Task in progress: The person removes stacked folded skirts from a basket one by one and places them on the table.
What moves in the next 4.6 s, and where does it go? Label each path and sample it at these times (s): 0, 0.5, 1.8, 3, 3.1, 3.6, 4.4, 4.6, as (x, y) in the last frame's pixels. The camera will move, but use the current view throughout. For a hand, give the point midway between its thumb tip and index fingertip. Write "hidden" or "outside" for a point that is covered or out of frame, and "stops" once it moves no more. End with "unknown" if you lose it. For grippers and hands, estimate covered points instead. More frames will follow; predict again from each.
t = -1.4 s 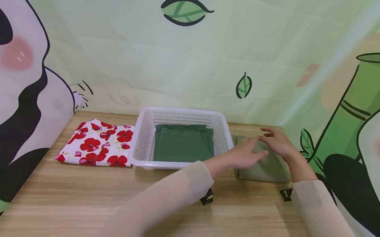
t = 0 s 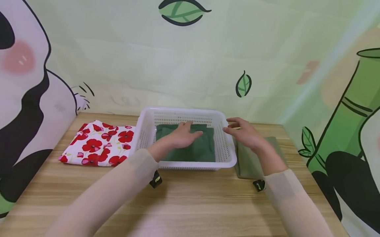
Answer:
dark green folded skirt: (185, 146) (185, 146) (183, 144) (184, 144) (185, 144) (184, 141) (186, 134) (186, 133)
left hand: (194, 126) (176, 125) (163, 135) (169, 135) (169, 135) (168, 132) (168, 121) (168, 120)
right hand: (220, 124) (207, 127) (198, 137) (196, 140) (196, 140) (197, 137) (198, 127) (199, 126)

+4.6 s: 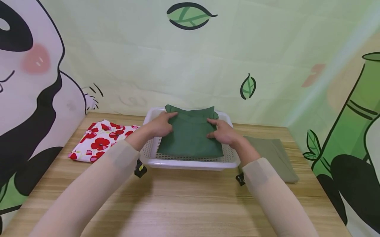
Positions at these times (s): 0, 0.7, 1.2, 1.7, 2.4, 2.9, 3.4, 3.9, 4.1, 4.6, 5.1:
dark green folded skirt: (191, 133) (191, 136) (191, 146) (191, 158) (191, 173) (192, 184) (190, 190) (190, 195) (190, 198) (189, 202) (189, 204)
left hand: (173, 120) (174, 122) (172, 132) (171, 142) (171, 154) (171, 163) (169, 173) (168, 179) (168, 182) (170, 186) (170, 185)
right hand: (204, 127) (205, 128) (206, 136) (206, 145) (205, 162) (205, 168) (207, 180) (206, 185) (205, 187) stops

